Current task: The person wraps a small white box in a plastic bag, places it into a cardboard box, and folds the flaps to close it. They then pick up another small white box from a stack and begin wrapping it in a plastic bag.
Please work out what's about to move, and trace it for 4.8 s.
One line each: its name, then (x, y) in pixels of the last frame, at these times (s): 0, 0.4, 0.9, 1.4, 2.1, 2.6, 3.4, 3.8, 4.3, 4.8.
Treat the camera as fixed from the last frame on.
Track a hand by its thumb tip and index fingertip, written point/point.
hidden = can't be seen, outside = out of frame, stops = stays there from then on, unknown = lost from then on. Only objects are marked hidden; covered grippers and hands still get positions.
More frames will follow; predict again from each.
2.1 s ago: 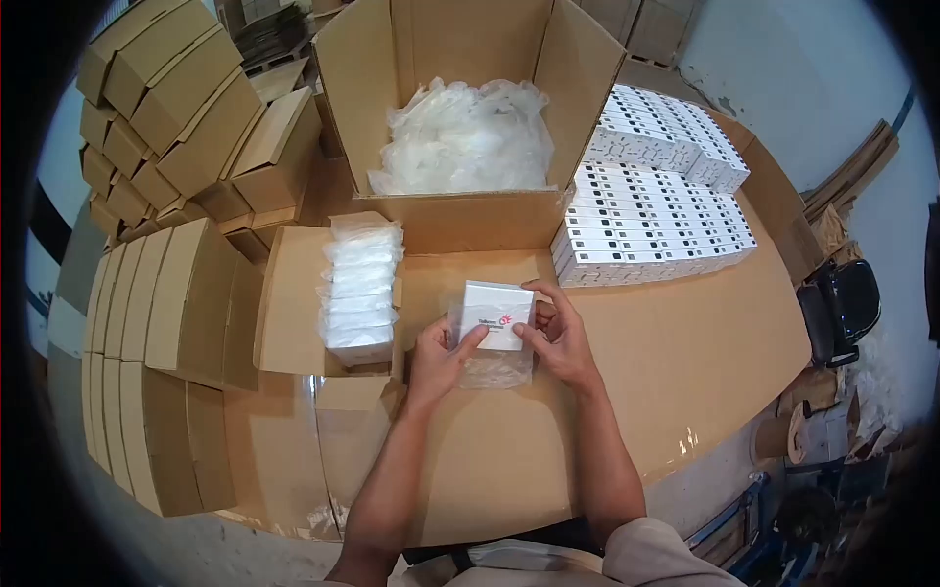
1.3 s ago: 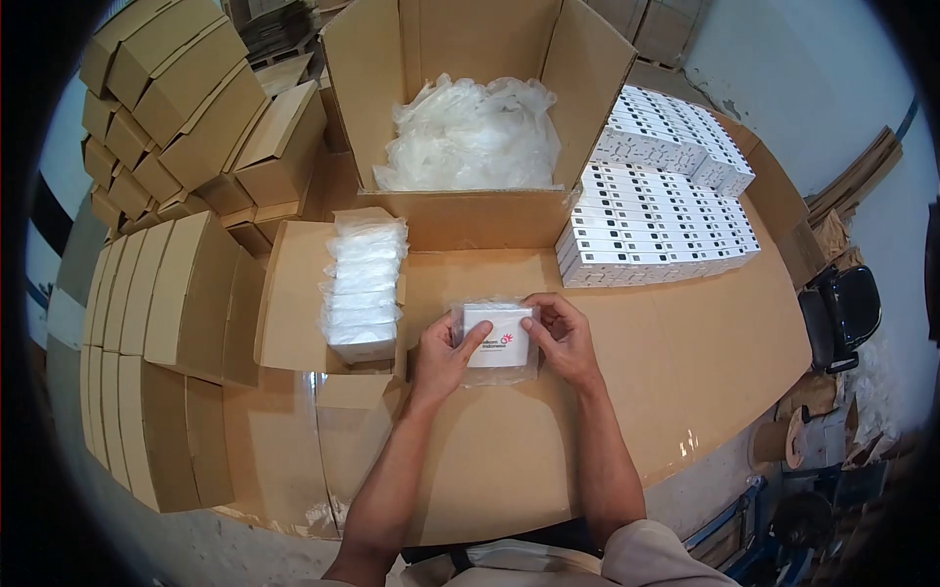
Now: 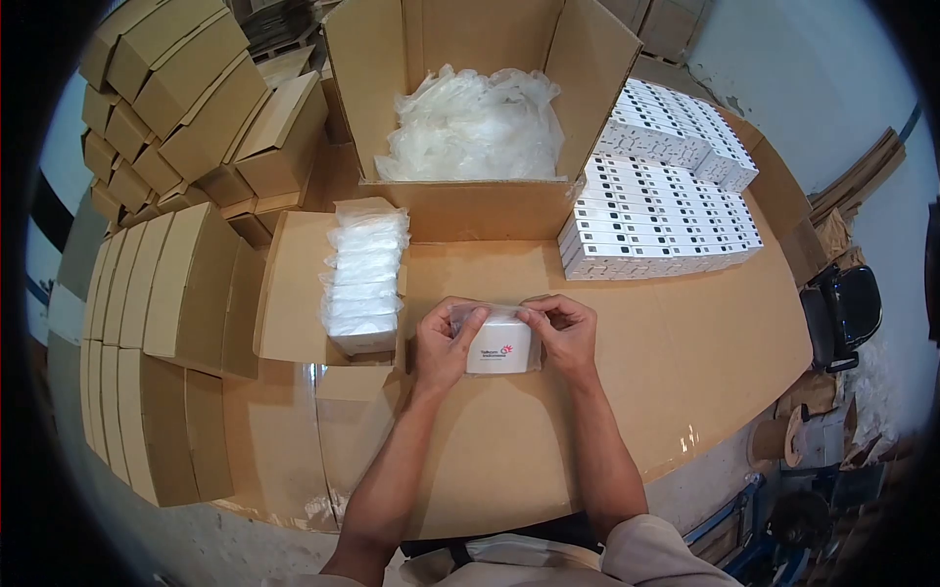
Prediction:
small white box with logo: (498, 343) (501, 330) (501, 330) (499, 323) (502, 321) (503, 321) (501, 321) (501, 322) (502, 320) (511, 317)
clear plastic bag: (498, 336) (498, 325) (498, 324) (498, 319) (502, 318) (503, 317) (498, 318) (498, 320) (499, 318) (508, 315)
left hand: (483, 312)/(483, 308) (480, 312)/(480, 309) (480, 308)/(485, 306) (479, 308)/(483, 304) (483, 313)/(480, 312) (478, 308)/(460, 318) (478, 306)/(463, 313) (477, 306)/(465, 307) (476, 306)/(455, 294) (499, 327)/(494, 315)
right hand: (522, 314)/(523, 304) (511, 331)/(517, 287) (518, 320)/(514, 302) (517, 322)/(511, 310) (522, 314)/(524, 315) (524, 310)/(534, 316) (514, 332)/(507, 310) (513, 332)/(510, 309) (514, 329)/(516, 310) (517, 329)/(518, 309)

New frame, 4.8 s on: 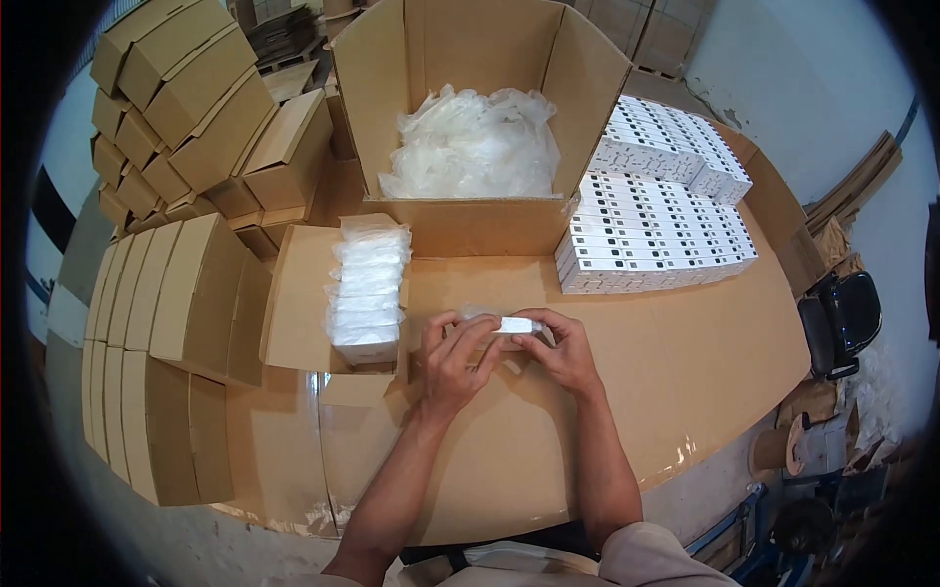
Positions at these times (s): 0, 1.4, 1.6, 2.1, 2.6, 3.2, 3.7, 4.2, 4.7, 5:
small white box with logo: (508, 329) (502, 334) (503, 334) (478, 325) (395, 333) (352, 356) (347, 358) (356, 362) stops
clear plastic bag: (505, 327) (499, 334) (500, 333) (475, 326) (394, 330) (350, 355) (346, 357) (354, 361) stops
left hand: (496, 338)/(492, 326) (481, 371)/(445, 326) (472, 419)/(452, 379) (457, 492)/(448, 457) (451, 489)/(445, 458) (449, 482)/(446, 456) (448, 480)/(446, 456) (447, 480)/(445, 455) (453, 475)/(453, 450) (459, 460)/(454, 439)
right hand: (515, 341)/(515, 321) (524, 336)/(522, 311) (522, 337)/(522, 312) (511, 332)/(518, 304) (433, 351)/(428, 322) (397, 365)/(362, 348) (383, 374)/(348, 359) (392, 377)/(361, 362) (401, 382)/(367, 365) (398, 402)/(369, 366)

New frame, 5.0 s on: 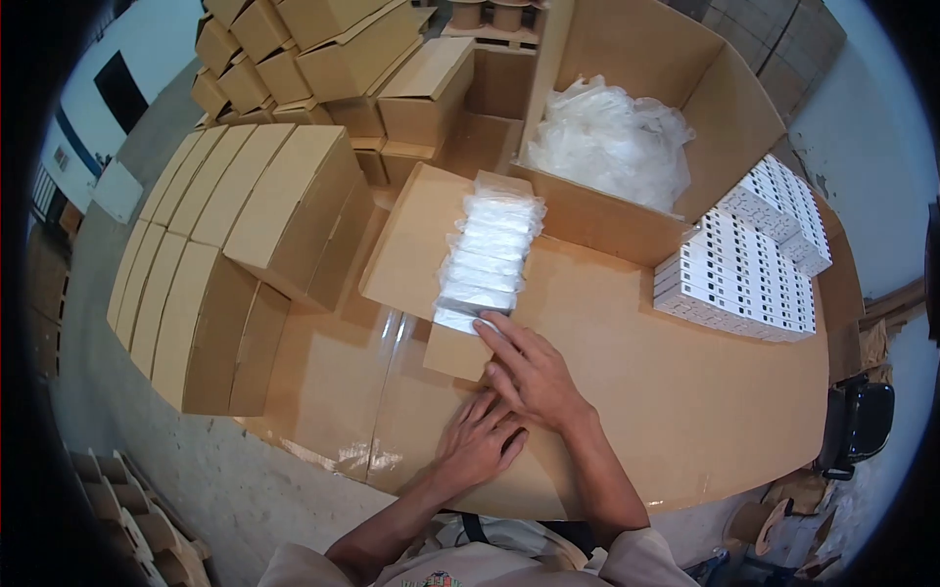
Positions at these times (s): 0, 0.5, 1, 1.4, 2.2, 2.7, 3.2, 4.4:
small white box with logo: hidden hidden hidden (803, 246) (805, 251) (809, 262) (806, 290) (627, 315)
left hand: (522, 436)/(524, 416) (567, 379)/(574, 350) (595, 304)/(599, 270) (608, 316)/(611, 272) (606, 314)/(610, 272) (599, 316)/(604, 274) (599, 315)/(604, 275) (596, 303)/(594, 298)
right hand: (493, 368)/(480, 326) (576, 393)/(572, 358) (782, 314)/(788, 291) (797, 261)/(817, 241) (805, 264)/(812, 245) (812, 276)/(817, 260) (808, 303)/(818, 284) (630, 329)/(635, 300)

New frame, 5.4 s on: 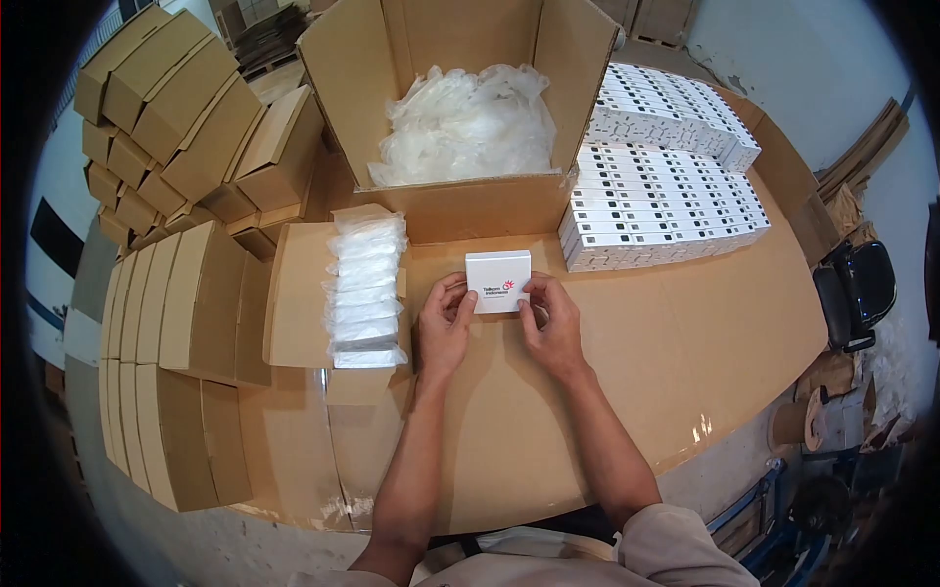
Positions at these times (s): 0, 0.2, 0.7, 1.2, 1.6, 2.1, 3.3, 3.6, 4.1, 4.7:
clear plastic bag: hidden hidden hidden hidden hidden hidden (465, 140) (462, 135) (450, 131) (438, 125)
left hand: (470, 293)/(464, 277) (471, 296)/(465, 277) (473, 297)/(465, 278) (470, 304)/(463, 288) (471, 308)/(463, 289) (470, 311)/(444, 268) (467, 146)/(453, 147) (463, 143)/(450, 142) (445, 140)/(445, 111) (437, 108)/(430, 88)
right hand: (524, 303)/(529, 290) (523, 303)/(528, 290) (525, 304)/(529, 293) (533, 308)/(533, 302) (536, 305)/(533, 305) (548, 306)/(543, 291) stops

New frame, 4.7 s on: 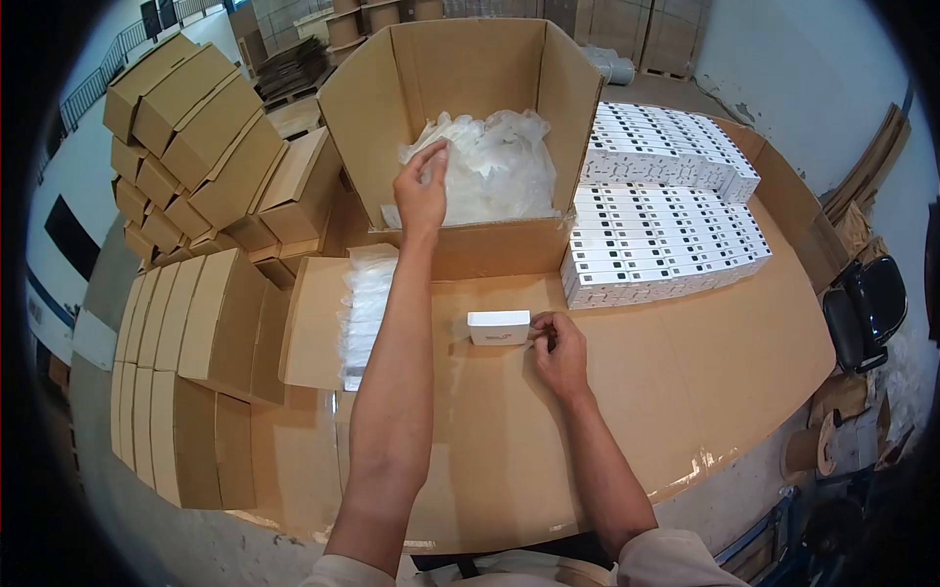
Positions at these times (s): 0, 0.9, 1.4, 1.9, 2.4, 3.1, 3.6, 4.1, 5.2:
clear plastic bag: (445, 172) (508, 370) (514, 382) (523, 376) (509, 369) (493, 364) (491, 368) (511, 374) (505, 390)
left hand: (444, 156)/(437, 137) (485, 369)/(477, 338) (491, 374)/(498, 346) (498, 359)/(501, 362) (470, 351)/(476, 353) (450, 349)/(458, 353) (440, 349)/(449, 353) (475, 356)/(479, 374) (475, 350)/(468, 375)
right hand: (544, 336)/(541, 327) (551, 346)/(545, 345) (530, 372)/(528, 368) (552, 348)/(545, 347) (524, 369)/(532, 345) (528, 376)/(527, 371) (526, 400)/(539, 406) (551, 344)/(540, 360) (538, 352)/(537, 366)

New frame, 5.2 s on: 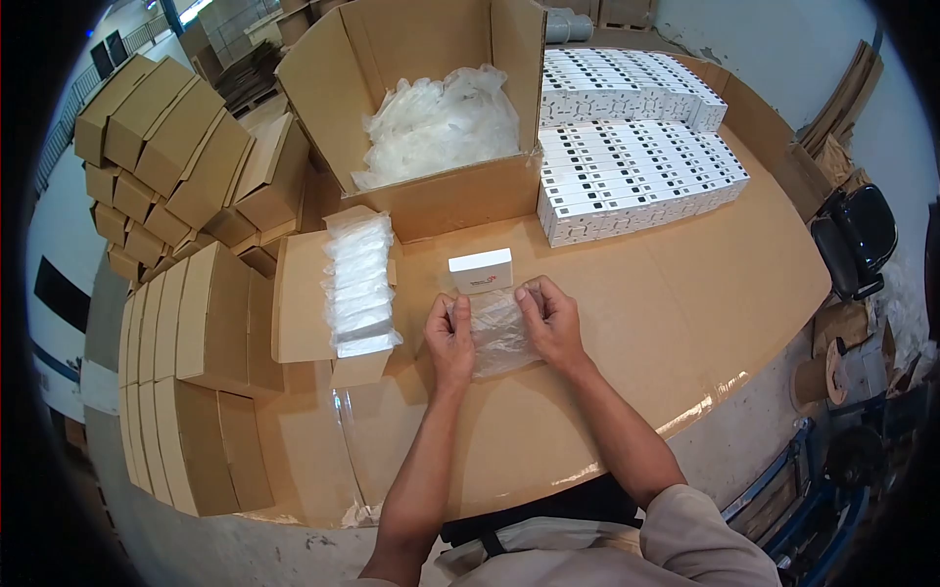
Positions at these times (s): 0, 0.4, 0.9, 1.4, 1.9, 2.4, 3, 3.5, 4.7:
left hand: (460, 295)/(458, 322) (448, 293)/(452, 323) (466, 300)/(475, 319) (483, 300)/(478, 299) (504, 310)/(492, 295) (505, 313)/(496, 297) (506, 315)/(496, 300) (510, 319)/(501, 298) (508, 322)/(499, 302)
right hand: (524, 287)/(526, 304) (527, 284)/(524, 300) (541, 280)/(537, 291) (535, 284)/(534, 293) (525, 295)/(527, 281) (516, 304)/(515, 289) (515, 306)/(514, 291) (518, 309)/(525, 302) (519, 316)/(519, 295)

